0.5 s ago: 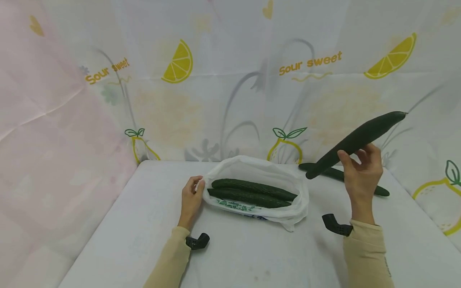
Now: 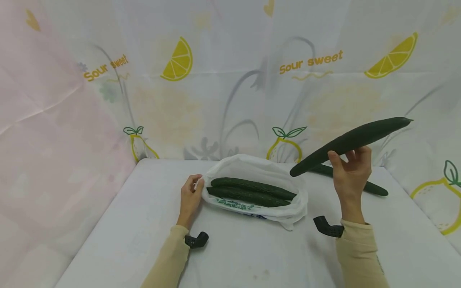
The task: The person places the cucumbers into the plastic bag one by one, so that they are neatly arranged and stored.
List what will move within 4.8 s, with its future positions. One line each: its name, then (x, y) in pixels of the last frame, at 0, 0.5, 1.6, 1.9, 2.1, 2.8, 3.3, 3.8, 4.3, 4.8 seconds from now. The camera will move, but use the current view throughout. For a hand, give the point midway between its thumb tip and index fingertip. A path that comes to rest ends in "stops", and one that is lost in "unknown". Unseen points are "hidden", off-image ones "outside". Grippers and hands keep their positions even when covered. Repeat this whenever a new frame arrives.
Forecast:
dark green cucumber: (350, 142) (316, 149) (274, 165) (270, 167) (267, 169) (257, 174) (252, 179) (252, 179) stops
right hand: (333, 146) (307, 154) (270, 169) (266, 170) (263, 171) (254, 175) (248, 178) (246, 178) (246, 177) (249, 176)

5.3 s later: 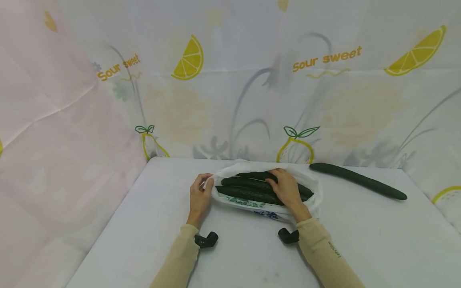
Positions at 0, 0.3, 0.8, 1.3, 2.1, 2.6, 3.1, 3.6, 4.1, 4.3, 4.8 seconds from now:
right hand: (262, 177) (263, 177) (266, 178) (268, 178) (284, 172) (298, 169) (314, 167) (340, 170) (345, 179) stops

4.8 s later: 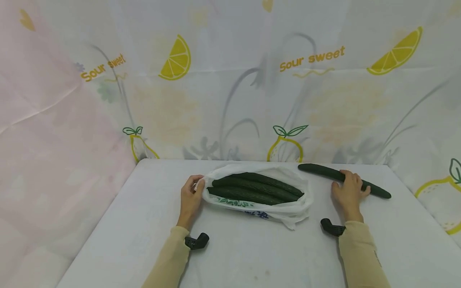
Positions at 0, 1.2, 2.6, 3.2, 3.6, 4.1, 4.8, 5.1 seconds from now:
dark green cucumber: (346, 178) (345, 180) (354, 153) (370, 147) (355, 150) (336, 151) (310, 155) (304, 158)
right hand: (336, 177) (331, 177) (350, 153) (359, 147) (346, 147) (327, 149) (302, 157) (298, 159)

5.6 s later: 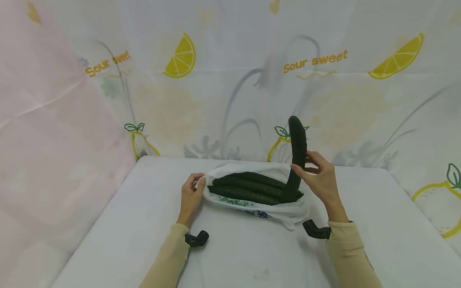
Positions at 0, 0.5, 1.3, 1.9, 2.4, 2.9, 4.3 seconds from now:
dark green cucumber: (298, 160) (284, 164) (263, 177) (256, 185) stops
right hand: (292, 160) (280, 169) (258, 180) (251, 187) (250, 189) (249, 189) (252, 187)

